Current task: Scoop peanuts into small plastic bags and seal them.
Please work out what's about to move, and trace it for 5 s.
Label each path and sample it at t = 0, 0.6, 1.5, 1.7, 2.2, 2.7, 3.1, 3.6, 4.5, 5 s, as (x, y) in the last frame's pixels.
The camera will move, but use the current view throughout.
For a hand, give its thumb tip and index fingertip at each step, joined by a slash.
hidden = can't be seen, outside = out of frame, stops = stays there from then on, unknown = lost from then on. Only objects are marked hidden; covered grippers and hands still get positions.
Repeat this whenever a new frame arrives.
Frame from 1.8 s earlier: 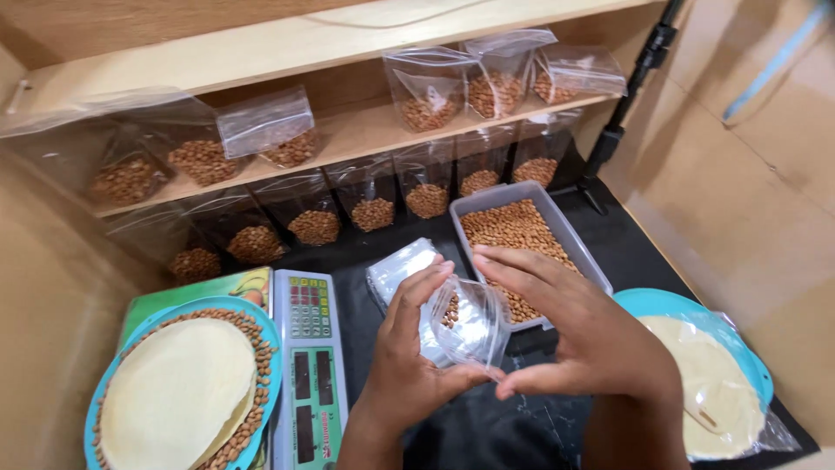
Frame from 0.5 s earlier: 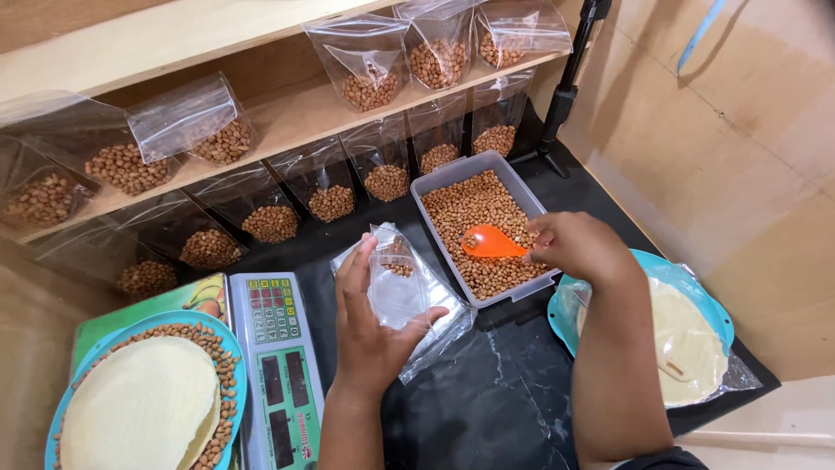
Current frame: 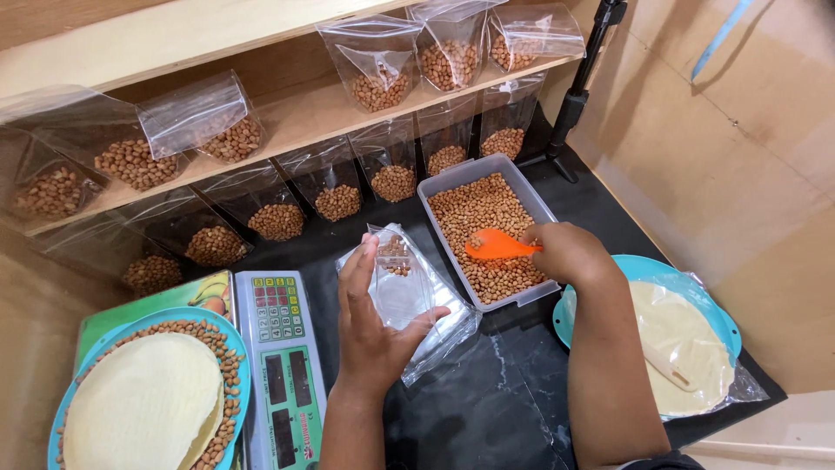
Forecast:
small clear zip bag with a few peanuts: (397, 281) (418, 285) (414, 283) (417, 283) (411, 280) (398, 294) (407, 290) (409, 295) (448, 238) (441, 239)
orange plastic scoop: (504, 245) (500, 221) (490, 218) (480, 223) (433, 239) (488, 201) (509, 257) stops
left hand: (448, 314)/(373, 247) (465, 322)/(393, 248) (458, 313)/(379, 237) (466, 317)/(386, 240) (459, 306)/(374, 237) (442, 306)/(365, 239) (443, 321)/(370, 241) (403, 338)/(366, 241) (476, 364)/(418, 249) (485, 345)/(420, 246)
right hand: (541, 258)/(529, 244) (530, 237)/(525, 216) (541, 241)/(537, 219) (534, 244)/(530, 221) (499, 252)/(489, 239) (537, 219)/(537, 197) (536, 262)/(534, 245) (471, 388)/(426, 257) (459, 337)/(450, 216) (454, 340)/(441, 211)

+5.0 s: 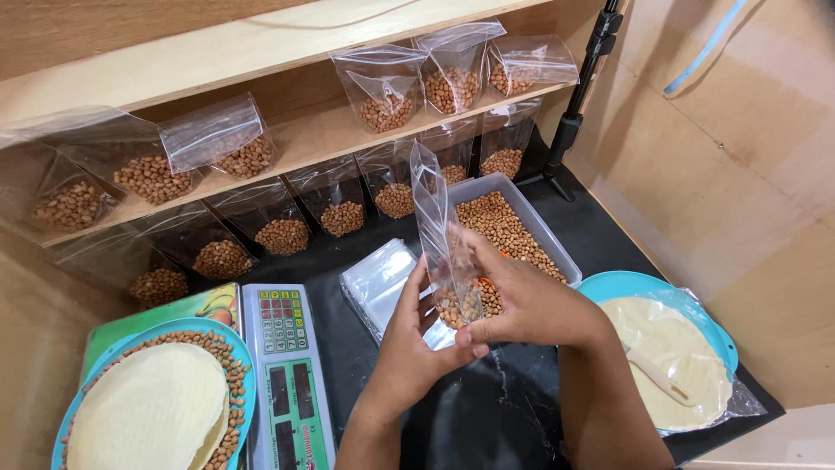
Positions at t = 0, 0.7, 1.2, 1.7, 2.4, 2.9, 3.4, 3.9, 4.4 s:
small clear zip bag with a few peanuts: (446, 248) (447, 251) (441, 256) (452, 274) (467, 289) (475, 294) (499, 277) (498, 288) (471, 321)
left hand: (488, 349)/(425, 256) (490, 353)/(434, 260) (486, 355)/(438, 259) (481, 355)/(427, 257) (482, 359)/(438, 257) (481, 356)/(443, 260) (485, 361)/(435, 258) (420, 288)/(427, 265) (401, 280)/(429, 268)
right hand: (459, 342)/(447, 222) (464, 349)/(451, 229) (463, 350)/(441, 227) (466, 361)/(448, 231) (490, 377)/(474, 211) (493, 370)/(471, 218) (502, 334)/(496, 221) (502, 349)/(501, 240) (482, 394)/(472, 278)

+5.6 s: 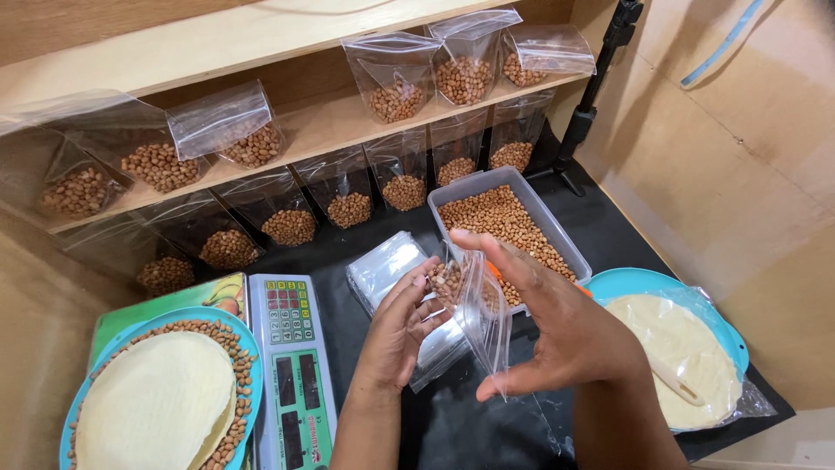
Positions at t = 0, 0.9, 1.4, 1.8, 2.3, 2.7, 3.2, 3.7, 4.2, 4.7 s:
small clear zip bag with a few peanuts: (472, 303) (477, 319) (492, 310) (497, 336) (487, 351) (470, 318) (441, 289) stops
left hand: (417, 280)/(438, 261) (421, 281)/(422, 258) (430, 356)/(442, 257) (431, 310)/(464, 283) (448, 307)/(460, 303) (425, 291)/(436, 292) (395, 279)/(406, 274) (393, 284)/(395, 274) stops
right hand: (483, 407)/(489, 235) (471, 377)/(464, 285) (496, 383)/(489, 255) (531, 405)/(494, 239) (539, 411)/(470, 242) (518, 346)/(481, 228) (493, 268)/(490, 256) (492, 266)/(491, 254) (491, 272)/(489, 258) (486, 275)/(490, 262)

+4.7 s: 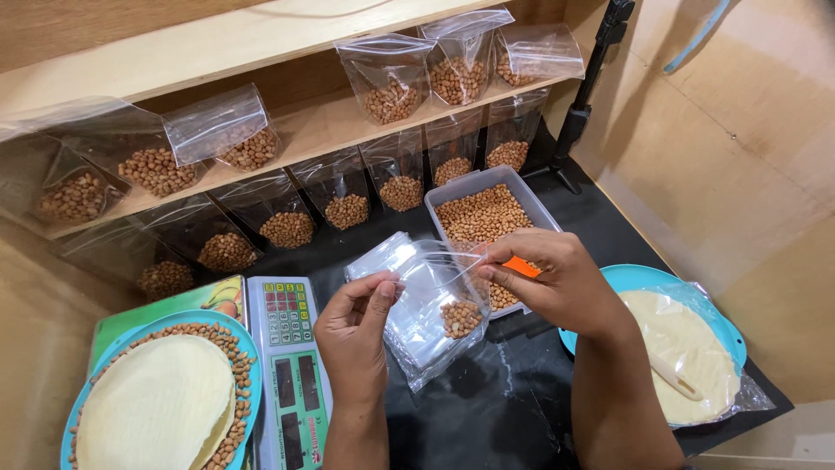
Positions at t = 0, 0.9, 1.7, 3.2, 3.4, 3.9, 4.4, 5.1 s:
small clear zip bag with a few peanuts: (444, 290) (444, 289) (440, 296) (435, 281) (424, 287) (324, 363) (492, 330) (536, 288)
left hand: (389, 287)/(387, 275) (404, 298)/(395, 282) (394, 292)/(388, 281) (391, 300)/(383, 289) (380, 309)/(373, 300) (282, 390)/(274, 376) (445, 333)/(445, 326) (485, 306)/(476, 276)
right hand: (484, 274)/(487, 262) (482, 279)/(483, 272) (486, 273)/(483, 261) (481, 270)/(480, 254) (472, 275)/(473, 260) (369, 335)/(358, 322) (552, 316)/(547, 297) (576, 298)/(574, 291)

